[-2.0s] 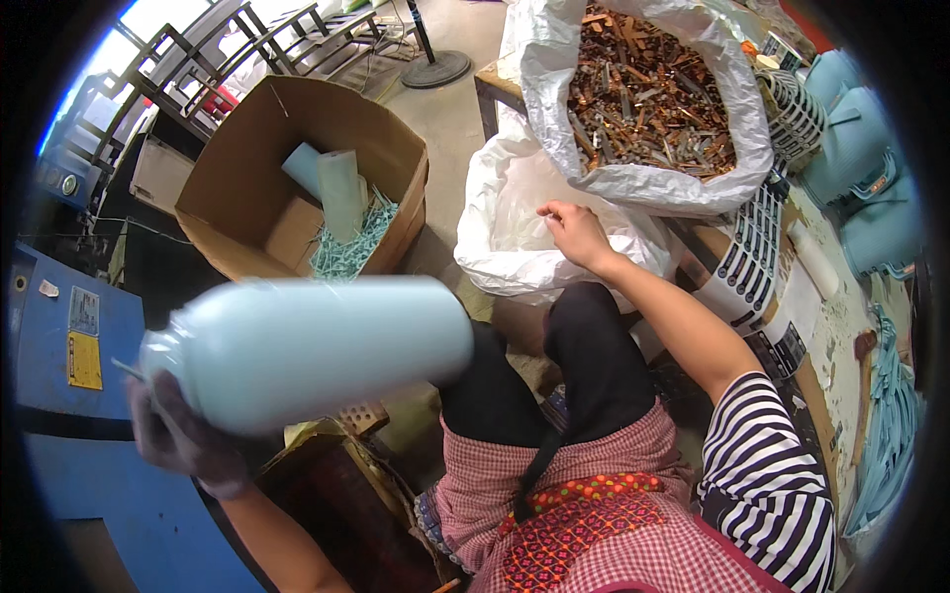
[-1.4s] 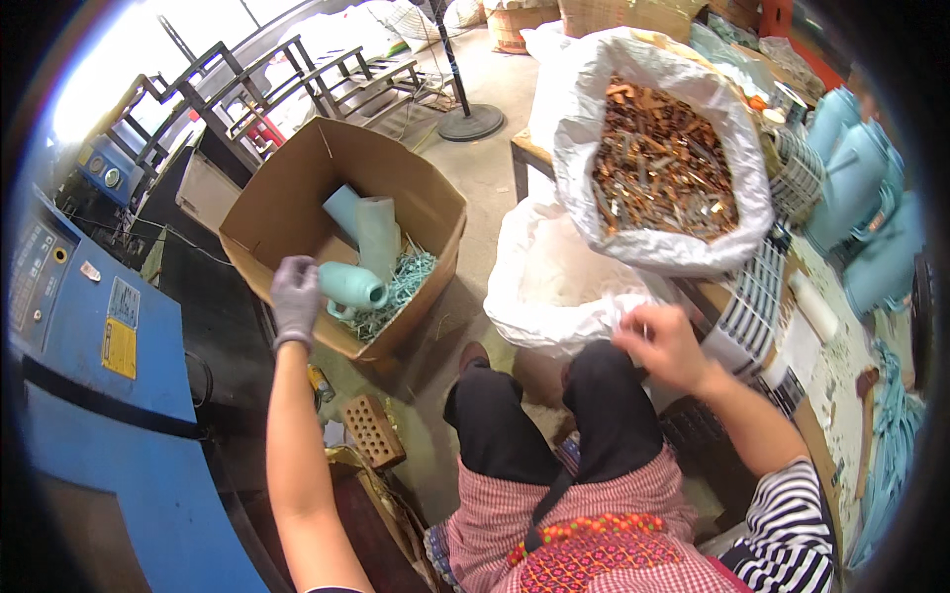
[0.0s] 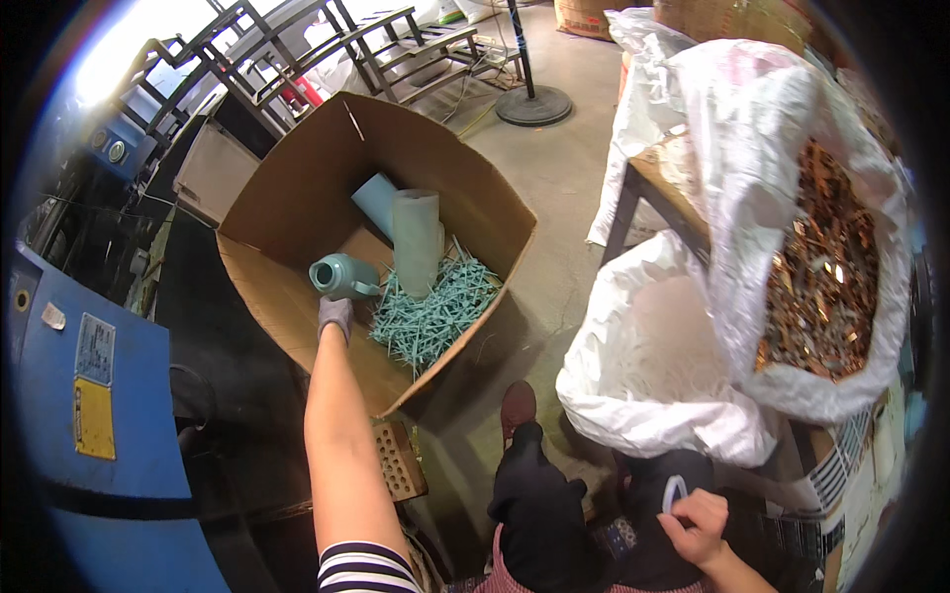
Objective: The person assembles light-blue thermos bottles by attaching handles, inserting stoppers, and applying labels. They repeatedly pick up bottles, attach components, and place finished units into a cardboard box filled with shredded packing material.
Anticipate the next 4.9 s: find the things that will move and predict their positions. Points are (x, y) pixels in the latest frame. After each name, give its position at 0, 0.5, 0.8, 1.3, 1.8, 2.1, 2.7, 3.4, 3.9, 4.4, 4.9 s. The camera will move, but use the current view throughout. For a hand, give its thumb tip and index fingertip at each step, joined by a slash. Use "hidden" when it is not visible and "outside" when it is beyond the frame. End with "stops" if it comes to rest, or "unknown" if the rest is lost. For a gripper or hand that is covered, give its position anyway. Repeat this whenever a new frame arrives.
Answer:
light-blue thermos shell: (343, 276) (369, 299) (363, 304) (280, 247) outside outside outside outside outside outside outside
translucent white gasket ring: (674, 494) (677, 489) (681, 490) (670, 488) outside outside hidden hidden hidden hidden hidden
left hand: (355, 290)/(343, 286) (365, 320)/(346, 337) (378, 307)/(367, 323) (242, 247)/(218, 262) outside outside unknown

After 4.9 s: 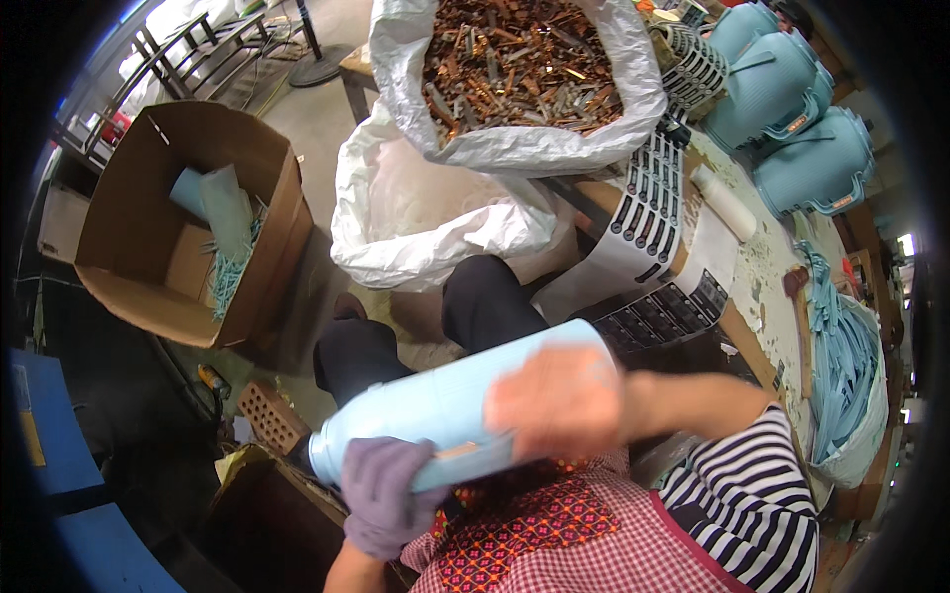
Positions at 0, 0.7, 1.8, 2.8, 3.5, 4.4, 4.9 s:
light-blue thermos shell: (463, 408) (488, 438) (467, 451) (672, 342) (674, 339) (407, 399) (427, 385)
copper-colored trim strip: hidden (507, 89) (440, 389) (698, 271) (698, 268) (436, 324) hidden
wooden-handled mallet: (800, 314) (800, 314) (800, 314) (788, 293) (741, 251) (792, 304) (792, 304)
left hand: (447, 474)/(425, 445) (419, 410)/(428, 385) (418, 386)/(423, 368) (593, 225)/(590, 239) (597, 227)/(587, 234) (291, 268)/(287, 295) (368, 253)/(355, 282)
right hand: (513, 411)/(498, 382) (520, 97)/(525, 92) (465, 391)/(462, 379) (780, 287)/(791, 269) (723, 271)/(716, 231) (727, 251)/(729, 229) (613, 203)/(619, 192)

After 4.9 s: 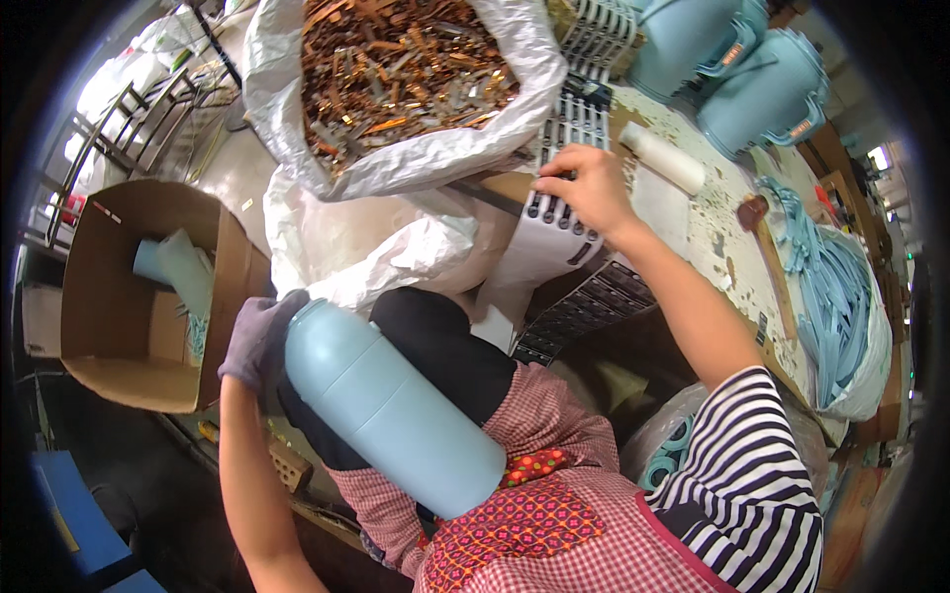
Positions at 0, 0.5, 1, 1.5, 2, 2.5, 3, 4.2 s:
light-blue thermos shell: (389, 408) (374, 393) (372, 393) (377, 388) (399, 399) (399, 407) (408, 390) (330, 375)
narrow black brand sticker: (536, 202) (379, 401) (362, 389) (367, 384) (392, 406) hidden hidden hidden
black rectangular barcode sticker: hidden hidden hidden hidden hidden (671, 247) (497, 473) (356, 442)
left hand: (307, 294)/(303, 322) (319, 364)/(301, 335) (325, 374)/(310, 339) (350, 386)/(304, 340) (336, 287)/(315, 288) (297, 297)/(300, 298) (329, 269)/(327, 282) (252, 329)/(278, 317)
right hand: (543, 187)/(549, 173) (398, 384)/(397, 378) (373, 378)/(381, 376) (378, 372)/(390, 373) (392, 396)/(406, 306) (657, 248)/(666, 233) (499, 459)/(503, 455) (699, 476)/(711, 476)

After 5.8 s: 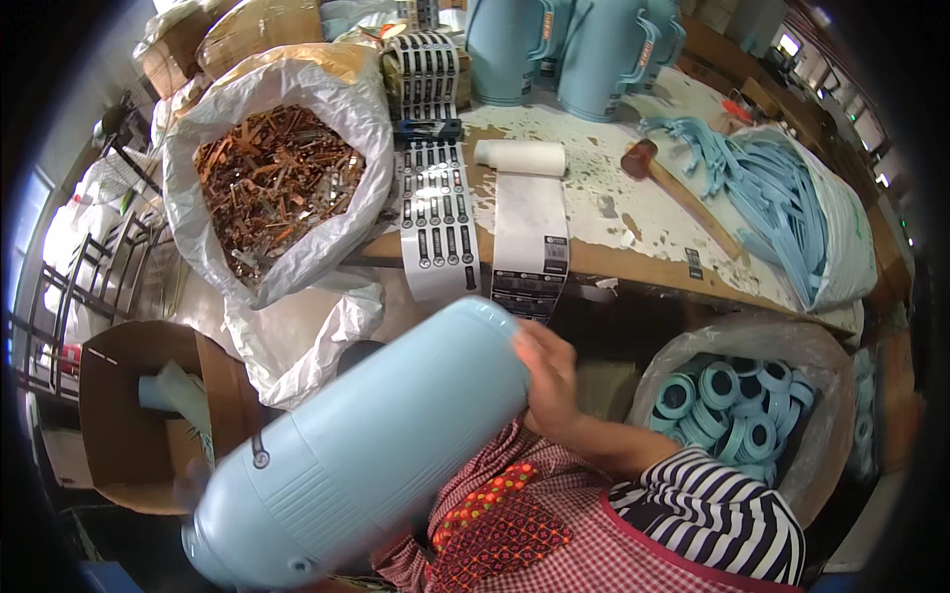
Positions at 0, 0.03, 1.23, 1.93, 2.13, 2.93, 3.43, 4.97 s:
light-blue thermos shell: (364, 445) (363, 433) (379, 402) (397, 390) (385, 415) (430, 400) (389, 450) (374, 514)
narrow black brand sticker: (258, 448) (250, 446) (284, 477) (287, 481) (288, 520) hidden hidden hidden
light-blue round base cap: (508, 334) (507, 323) (486, 326) (502, 342) (496, 363) (454, 383) hidden hidden
light-blue plastic carry strap: hidden hidden hidden hidden hidden hidden (713, 206) (246, 461)
left hand: (209, 538)/(207, 491) (207, 540)/(205, 492) (234, 496)/(223, 469) (240, 468)/(234, 442) (233, 491)/(224, 466) (251, 521)/(229, 495) (340, 548)/(296, 545) (321, 506)/(335, 478)
right hand: (520, 344)/(496, 327) (525, 343)/(502, 323) (558, 289)/(446, 264) (605, 302)/(518, 276) (590, 322)/(541, 307) (646, 184)/(627, 196) (708, 195)/(713, 195) (332, 455)/(348, 469)

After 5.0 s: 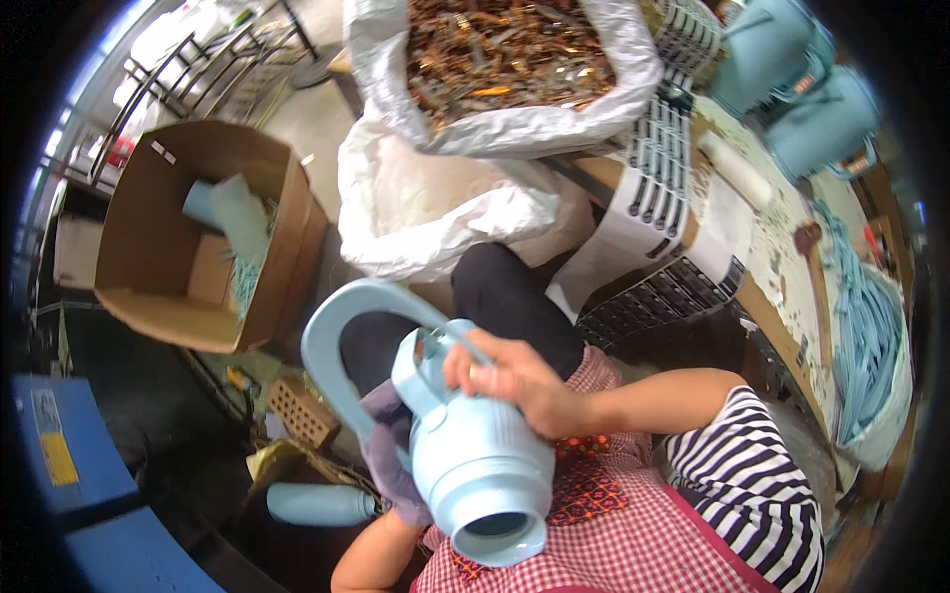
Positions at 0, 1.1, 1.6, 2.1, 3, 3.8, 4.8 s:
light-blue thermos shell: (478, 452) hidden hidden (801, 104) stops
light-blue thermos shell: (321, 504) (321, 504) (325, 513) (305, 507) (130, 307) (407, 445) (444, 424)
left hand: (408, 418)/(434, 388) (317, 520)/(321, 521) (369, 524)/(374, 520) (335, 591)/(319, 585) (95, 383)/(88, 374) (461, 547)/(388, 542) (423, 488)/(368, 449)

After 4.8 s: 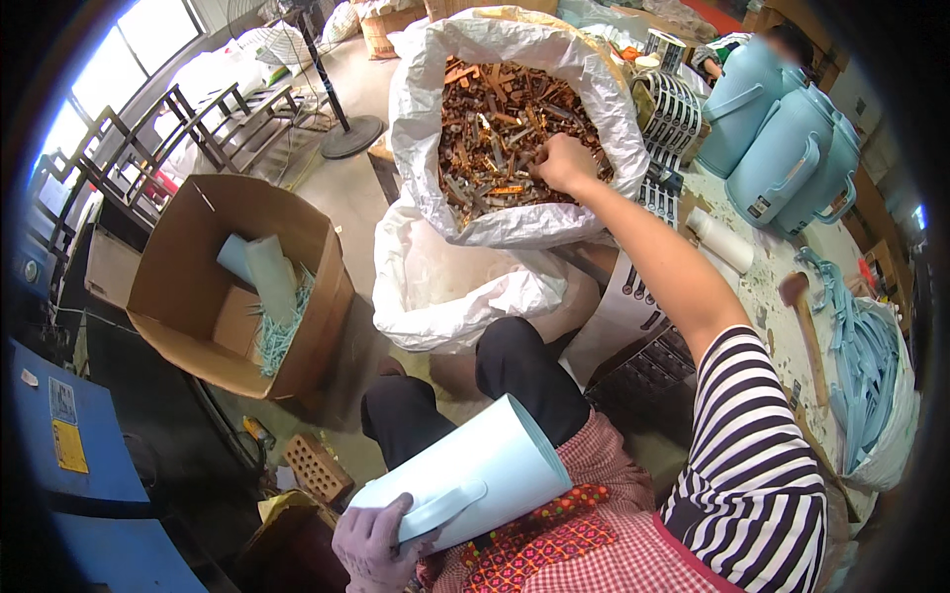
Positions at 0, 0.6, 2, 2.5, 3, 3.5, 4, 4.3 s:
light-blue thermos shell: (460, 477) (475, 445) (485, 456) (511, 473) (511, 472) (498, 475) (529, 479) (659, 383)
copper-colored trim strip: (536, 160) (462, 457) hidden hidden hidden hidden hidden hidden
copper-colored trim strip: hidden hidden hidden (532, 184) (468, 401) (464, 428) (487, 429) (688, 310)
left hand: (439, 529)/(392, 492) (485, 493)/(471, 487) (460, 499)/(432, 473) (456, 449)/(460, 427) (453, 423)/(456, 398) (443, 422)/(457, 407) (467, 435)/(466, 409) (563, 316)/(564, 307)
right hand: (537, 173)/(544, 169) (476, 476)/(475, 470) (519, 343)/(503, 322) (534, 187)/(538, 185) (486, 392)/(488, 386) (487, 430)/(487, 418) (510, 422)/(521, 416) (721, 308)/(717, 294)

